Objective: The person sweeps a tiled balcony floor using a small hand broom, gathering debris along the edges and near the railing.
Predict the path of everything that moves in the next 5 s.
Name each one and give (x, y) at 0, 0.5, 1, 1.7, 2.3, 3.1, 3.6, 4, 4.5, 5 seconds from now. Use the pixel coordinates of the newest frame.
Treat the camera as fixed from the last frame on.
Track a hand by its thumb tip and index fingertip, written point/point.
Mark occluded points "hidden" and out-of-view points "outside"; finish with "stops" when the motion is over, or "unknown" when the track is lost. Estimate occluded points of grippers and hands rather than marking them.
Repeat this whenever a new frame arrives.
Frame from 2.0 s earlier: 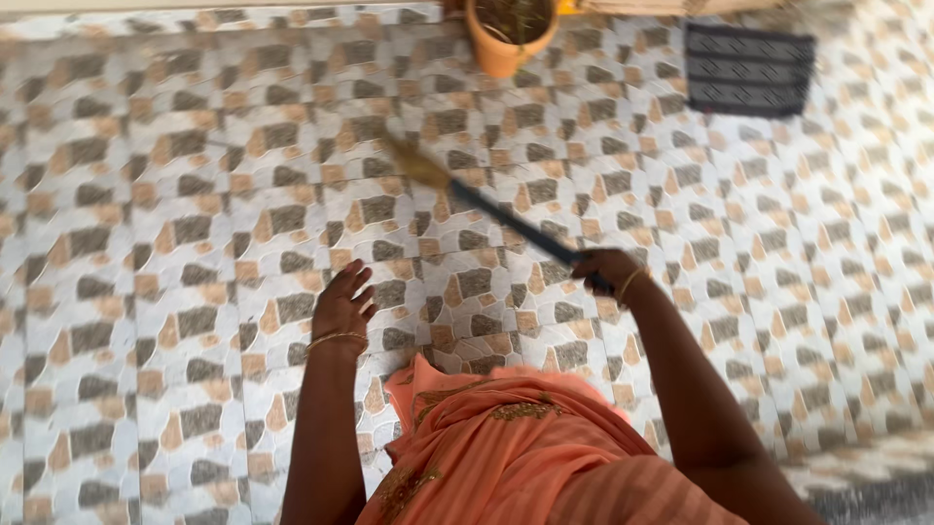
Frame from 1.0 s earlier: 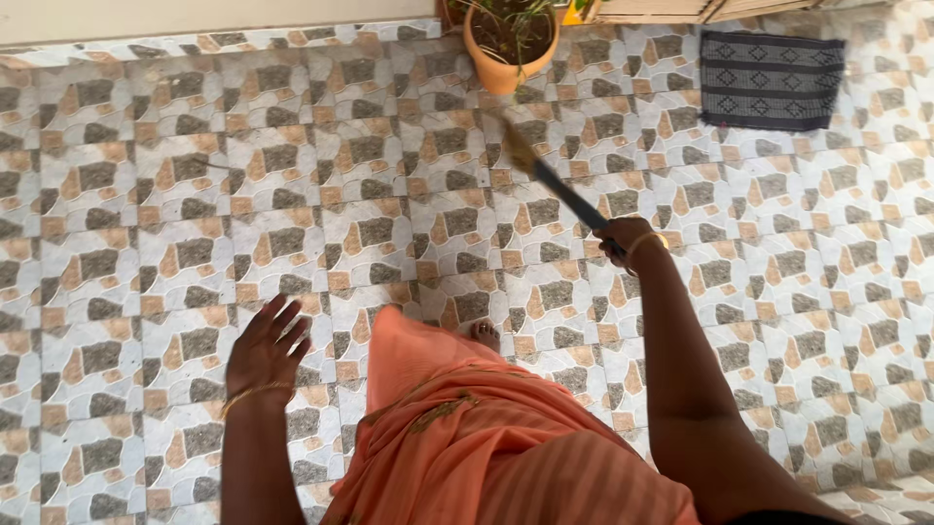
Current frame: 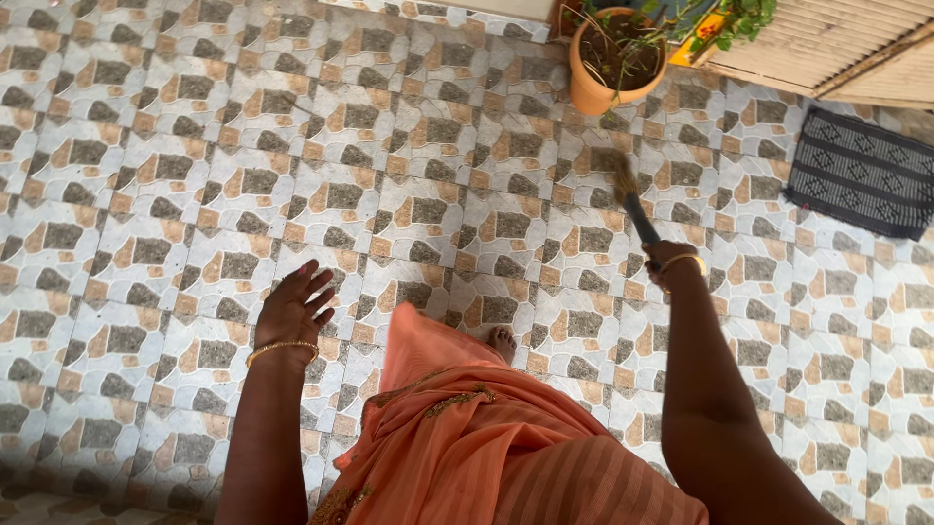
small straw hand broom with blue handle: (639, 217) (538, 206) (563, 244) (519, 236) (491, 198) (516, 185) (514, 239) (581, 177) (540, 194) (630, 170)
left hand: (303, 272)/(315, 264) (307, 271)/(322, 264) (302, 295)/(317, 287) (305, 293)/(319, 285) (296, 302)/(305, 295) (328, 277)/(339, 271) (321, 281)/(328, 273) (336, 263)/(343, 254) (345, 257)/(351, 250) (353, 185)/(358, 182)
right hand: (641, 245)/(647, 256) (610, 249)/(613, 255) (569, 268)/(573, 272) (525, 269)/(528, 273) (532, 248)/(533, 248) (566, 242)/(567, 245) (542, 264)/(545, 270) (617, 217)/(620, 224) (588, 222)/(597, 229) (636, 201)/(639, 205)

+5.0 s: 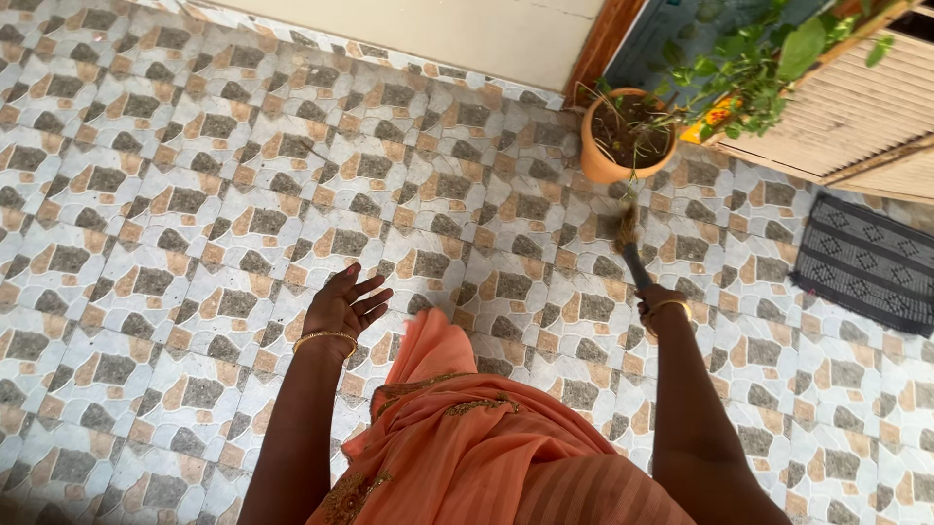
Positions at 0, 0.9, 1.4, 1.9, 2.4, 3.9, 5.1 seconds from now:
small straw hand broom with blue handle: (633, 260) (533, 247) (537, 217) (441, 263) (527, 257) (543, 192) (470, 197)
left hand: (351, 271)/(357, 265) (335, 268)/(341, 267) (331, 279)/(339, 278) (342, 273)/(349, 272) (337, 282)/(344, 279) (338, 260)/(350, 258) (280, 169)/(329, 175)
right hand: (638, 291)/(640, 295) (539, 282)/(545, 281) (564, 259)/(562, 259) (505, 286)/(505, 289) (534, 289)/(540, 295) (578, 228)/(586, 235) (508, 224)/(512, 230)

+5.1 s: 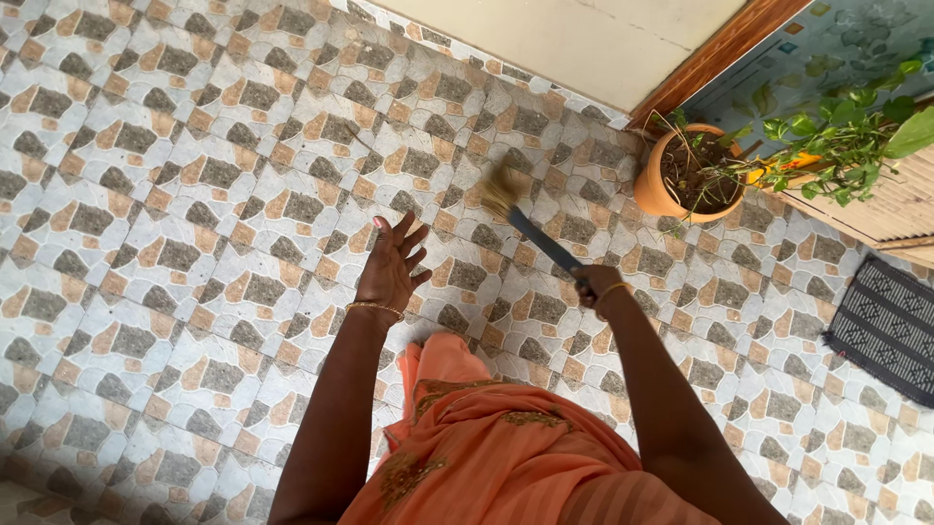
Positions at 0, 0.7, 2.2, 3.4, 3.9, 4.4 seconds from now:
small straw hand broom with blue handle: (537, 236) (596, 216) (525, 123) (480, 157) (448, 217) (478, 190)
left hand: (376, 222)/(412, 216) (403, 156)/(434, 156) (353, 161)/(375, 165) (287, 256)/(323, 234) (265, 331)/(303, 301) (258, 352)/(292, 317)
right hand: (574, 271)/(577, 278) (603, 235)/(606, 240) (573, 151)/(572, 151) (534, 200)/(538, 199) (469, 243)/(483, 245) (494, 220)/(498, 219)

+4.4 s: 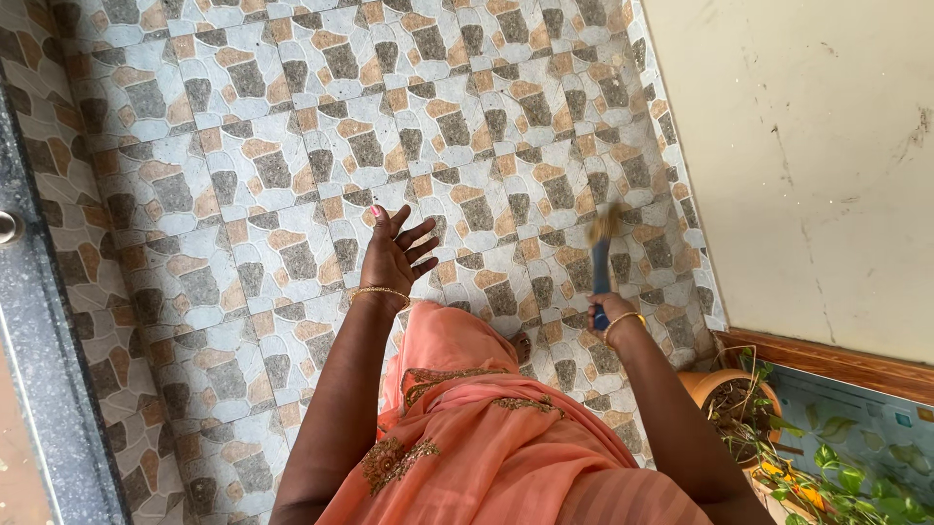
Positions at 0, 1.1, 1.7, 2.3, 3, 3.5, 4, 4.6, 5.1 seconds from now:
small straw hand broom with blue handle: (601, 265) (479, 268) (585, 285) (635, 243) (617, 214) (617, 258) (692, 245) (677, 189) (657, 178)
left hand: (376, 209)/(408, 207) (364, 213)/(399, 210) (354, 218)/(388, 216) (387, 210)/(418, 209) (452, 193)/(473, 198) (494, 205)/(499, 202) (536, 163)/(542, 163) (578, 131)/(578, 136) (568, 128)/(567, 133)
right hand: (588, 296)/(591, 299) (496, 317)/(498, 319) (572, 301)/(573, 307) (618, 283)/(623, 286) (637, 291)/(635, 285) (627, 294)/(630, 299) (691, 294)/(692, 296) (709, 267)/(703, 257) (690, 244)/(688, 235)

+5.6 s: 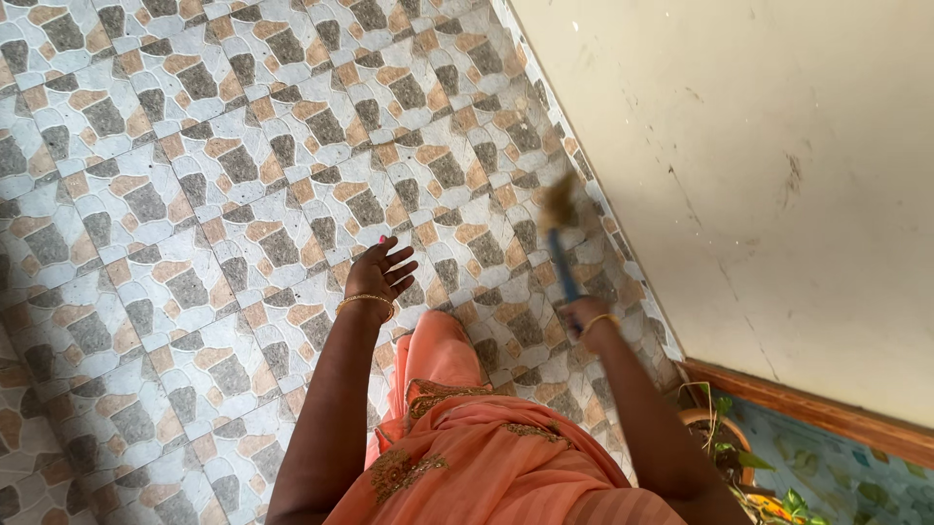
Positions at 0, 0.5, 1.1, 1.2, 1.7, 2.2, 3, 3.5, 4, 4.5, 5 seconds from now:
small straw hand broom with blue handle: (562, 258) (559, 202) (555, 141) (576, 134) (579, 87) (497, 100) (480, 131) (457, 199) (506, 189) (419, 169) (427, 225)
left hand: (384, 244)/(396, 239) (368, 188)/(381, 183) (343, 174)/(355, 167) (352, 171)/(362, 166) (355, 178)/(364, 172) (334, 213)/(341, 204) (312, 270)/(321, 256) (305, 288)/(315, 273) (299, 292)/(307, 280) stops
right hand: (563, 307)/(570, 309) (590, 267)/(593, 262) (605, 196)/(604, 195) (605, 184)/(607, 185) (620, 133)/(621, 129) (569, 130)/(565, 128) (548, 173)/(543, 163) (486, 220)/(490, 224) (514, 216)/(518, 215) (488, 201)/(487, 204) (462, 240)/(467, 242)

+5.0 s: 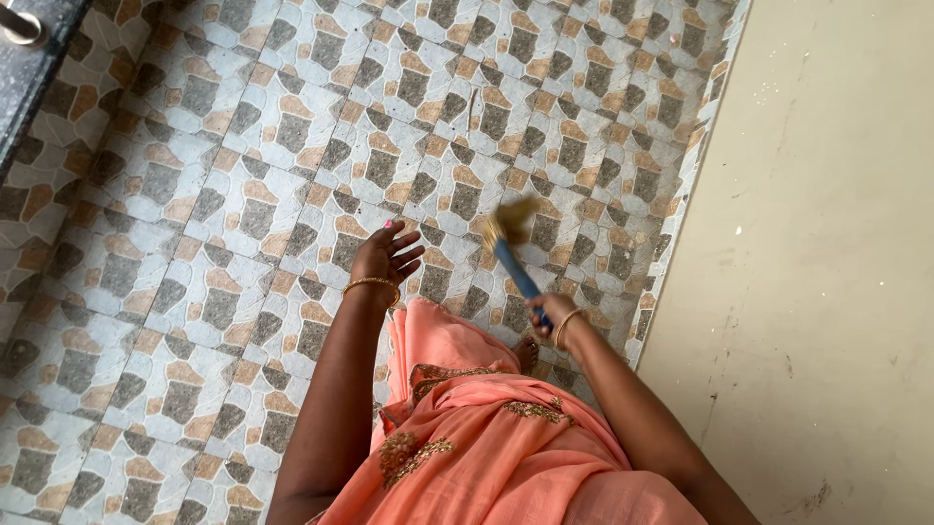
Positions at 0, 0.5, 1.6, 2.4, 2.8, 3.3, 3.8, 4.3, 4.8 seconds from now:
small straw hand broom with blue handle: (515, 267) (574, 245) (510, 102) (451, 316) (486, 393) (548, 221) (484, 323) (471, 261) (508, 238)
left hand: (389, 229)/(402, 224) (361, 233)/(374, 226) (401, 228)/(404, 220) (491, 305)/(499, 310) (501, 356)/(503, 357) (569, 273)/(569, 278) (522, 324)/(528, 333) (518, 318)/(517, 322) (546, 256)/(547, 265)
right hand: (529, 302)/(530, 307) (576, 280)/(578, 284) (543, 157)/(542, 158) (527, 344)/(514, 335) (567, 176)/(542, 179) (597, 81)/(581, 87) (613, 57)/(597, 63) (620, 43)/(605, 47) (628, 39)/(613, 43)

